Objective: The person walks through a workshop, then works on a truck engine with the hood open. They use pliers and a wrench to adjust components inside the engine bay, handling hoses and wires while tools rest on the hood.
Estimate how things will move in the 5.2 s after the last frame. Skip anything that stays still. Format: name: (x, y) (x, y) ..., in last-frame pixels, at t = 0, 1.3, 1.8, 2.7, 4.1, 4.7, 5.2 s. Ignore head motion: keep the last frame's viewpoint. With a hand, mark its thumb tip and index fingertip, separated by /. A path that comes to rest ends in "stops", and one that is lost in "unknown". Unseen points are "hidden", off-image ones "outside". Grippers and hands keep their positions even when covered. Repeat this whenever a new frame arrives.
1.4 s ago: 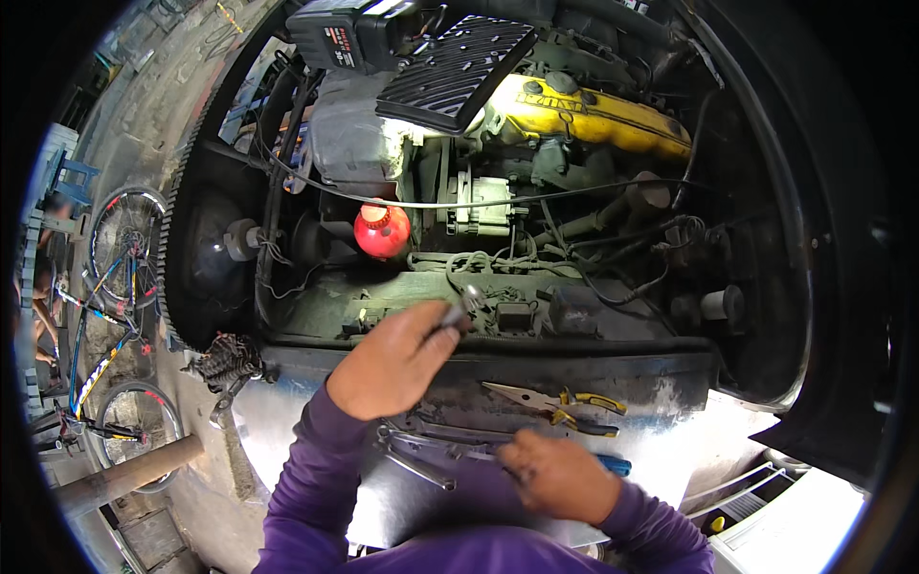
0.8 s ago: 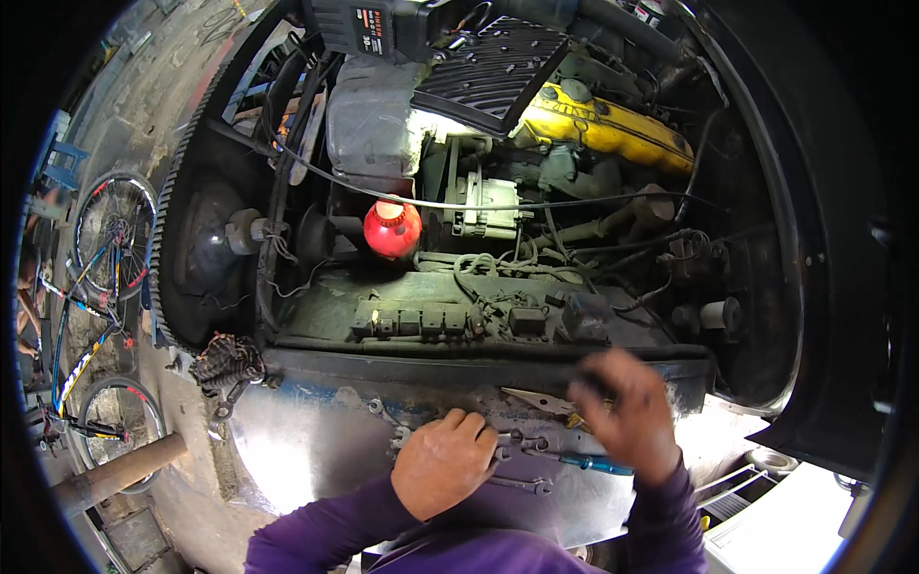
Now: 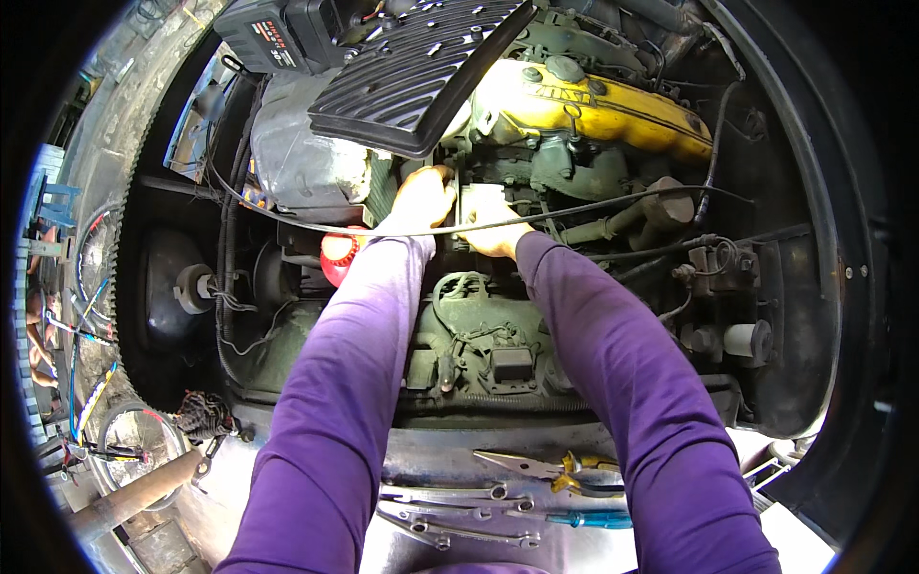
yellow-handled long-nose pliers: (557, 472) (557, 472) (557, 472) (557, 472) (557, 472) (629, 335) (519, 224)
left hand: (452, 188)/(448, 172) (452, 192)/(449, 175) (451, 189)/(450, 173) (447, 191)/(447, 174) (454, 170)/(445, 146) (445, 180)/(439, 156) (441, 185)/(437, 158)
right hand: (456, 226)/(471, 226) (445, 228)/(462, 228) (446, 218)/(463, 218) (446, 235)/(466, 227) (598, 504)/(606, 465) (639, 389)/(661, 333) (531, 246)/(532, 215)

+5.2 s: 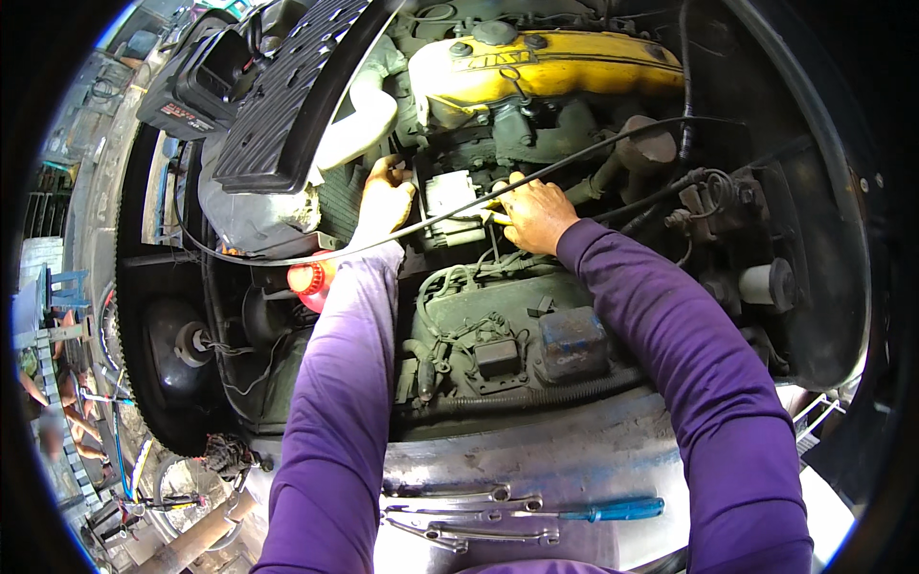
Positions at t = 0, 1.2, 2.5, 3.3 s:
yellow-handled long-nose pliers: (495, 205) (489, 214) (475, 211) (467, 222)
left hand: (408, 185)/(399, 159) (413, 188)/(410, 166) stops
right hand: (512, 225)/(505, 193) (507, 227)/(502, 208) (487, 218)/(485, 197) (486, 232)/(489, 220)

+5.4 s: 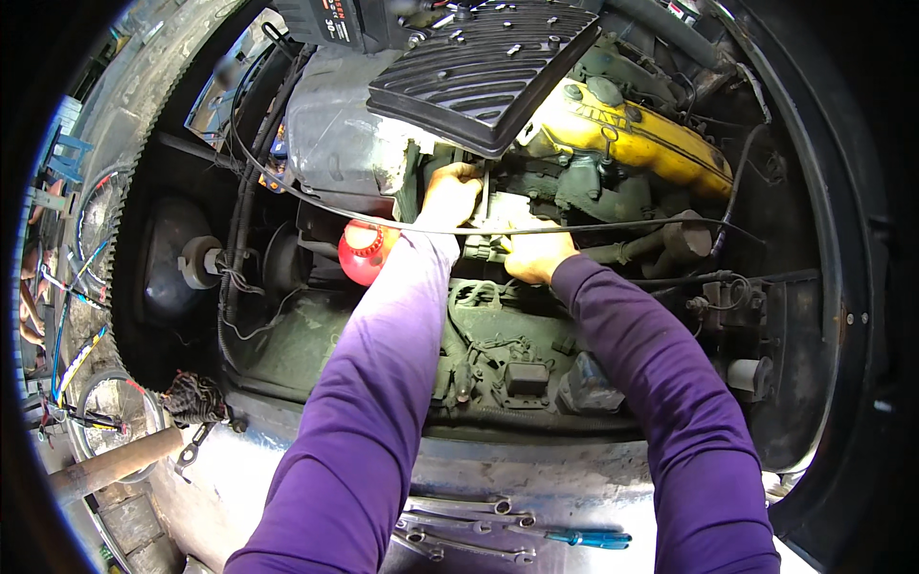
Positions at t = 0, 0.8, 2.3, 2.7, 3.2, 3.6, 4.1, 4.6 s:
yellow-handled long-nose pliers: (503, 244) (537, 271) (601, 490) (605, 496) (595, 511) stops
small steel combination wrench: hidden hidden hidden hidden hidden (392, 470) (477, 510) (477, 510)
left hand: (478, 180)/(479, 172) (463, 159)/(463, 152) (250, 476)/(193, 455) (252, 432)/(207, 414) (414, 514)/(395, 488) (487, 527)/(469, 483) (487, 511)/(484, 472) (606, 377)/(613, 367)
right hand: (511, 244)/(512, 233) (567, 298)/(570, 278) (622, 490)/(643, 463) (620, 497)/(638, 469) (606, 512)/(621, 479) (690, 467)/(677, 441) (682, 476)/(669, 454) (677, 449)/(668, 436)

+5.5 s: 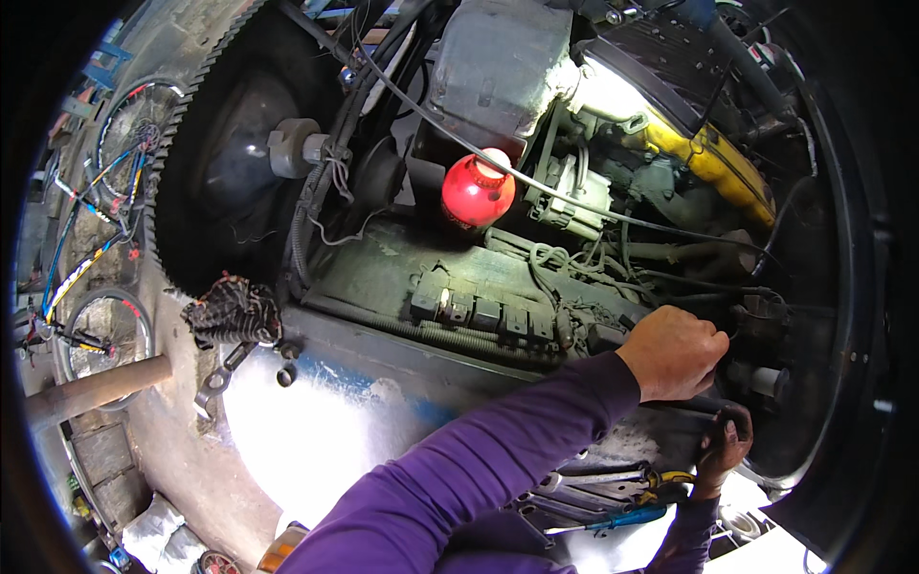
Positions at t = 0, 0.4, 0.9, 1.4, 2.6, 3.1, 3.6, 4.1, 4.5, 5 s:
left hand: (703, 372)/(701, 351) (720, 337)/(721, 316) (733, 310)/(733, 269) (687, 310)/(669, 293) (542, 156)/(533, 156) (549, 120)/(533, 114) (541, 106)/(523, 99) (552, 114)/(524, 123) (544, 133)/(517, 147) (543, 124)/(516, 139)
right hand: (734, 422)/(726, 411) (711, 358)/(710, 353) (609, 183)/(611, 180) (647, 296)/(633, 282) (693, 260)/(688, 253) (697, 258)/(690, 256) (698, 255)/(692, 253) (696, 261)/(690, 258) stops

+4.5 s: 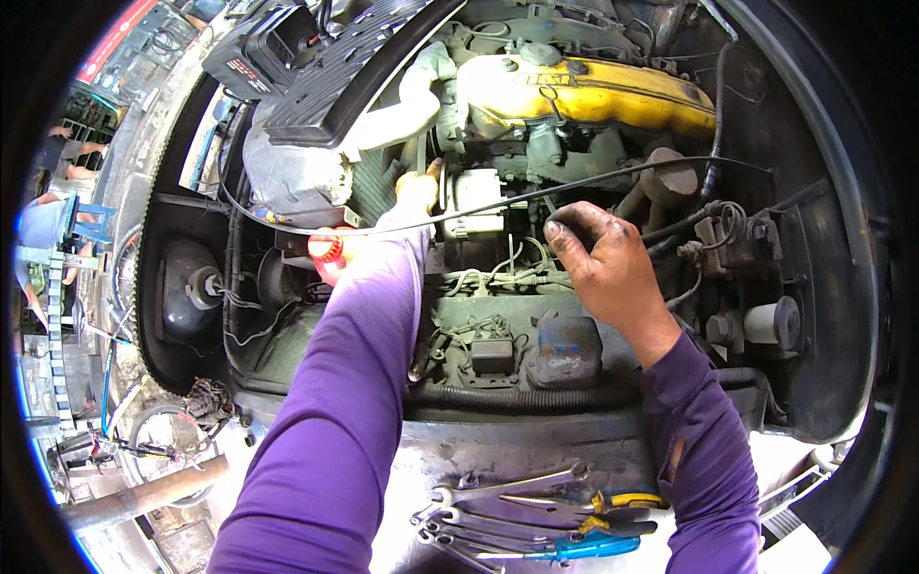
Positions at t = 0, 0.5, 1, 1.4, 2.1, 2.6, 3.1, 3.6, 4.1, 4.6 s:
left hand: (441, 162)/(428, 186) (438, 154)/(425, 179) (422, 196)/(414, 199) (434, 210)/(421, 209) (336, 377)/(340, 366) (297, 391)/(297, 375) (311, 400)/(308, 386) (314, 385)/(316, 371) (317, 394)/(311, 375) (317, 397)/(311, 379)
right hand: (552, 228)/(557, 227) (550, 231)/(554, 229) (552, 232)/(557, 230) (554, 232)/(557, 230) (558, 234)/(560, 232) (568, 231)/(568, 227) (561, 235)/(563, 233) (548, 240)/(555, 238) (546, 248)/(549, 240) (542, 247)/(545, 241)

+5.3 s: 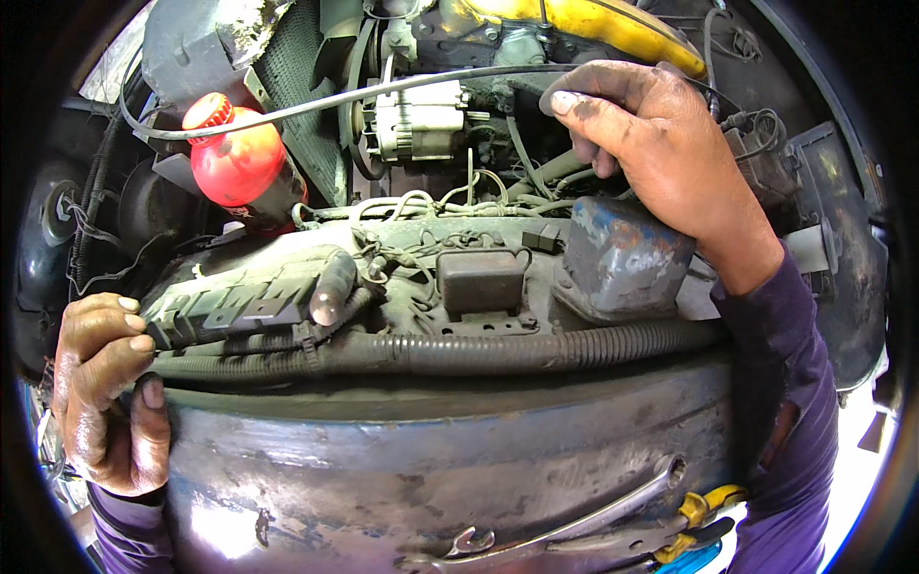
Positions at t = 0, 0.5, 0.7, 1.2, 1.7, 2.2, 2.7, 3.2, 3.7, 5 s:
long steel combination wrench: (567, 532) (567, 532) (567, 532) (567, 532) (567, 532) (567, 532) (567, 532) (567, 532) (567, 532) (360, 325)
blue-handled screwdriver: (686, 563) (686, 563) (686, 563) (686, 563) (686, 563) (686, 563) (686, 563) (686, 563) (604, 565) outside
left hand: (152, 383)/(140, 343) (161, 390)/(145, 353) (163, 395)/(148, 359) (165, 396)/(148, 365) (165, 386)/(152, 357) (156, 365)/(132, 324) (283, 428)/(267, 395) (260, 370)/(262, 353) (294, 386)/(295, 353) (361, 514)/(356, 464)
right hand: (565, 105)/(557, 115) (569, 105)/(554, 114) (574, 105)/(558, 110) (570, 108)/(558, 114) (555, 108)/(547, 115) (552, 101)/(547, 99) (552, 104)/(548, 104) (822, 310)/(792, 227) outside outside

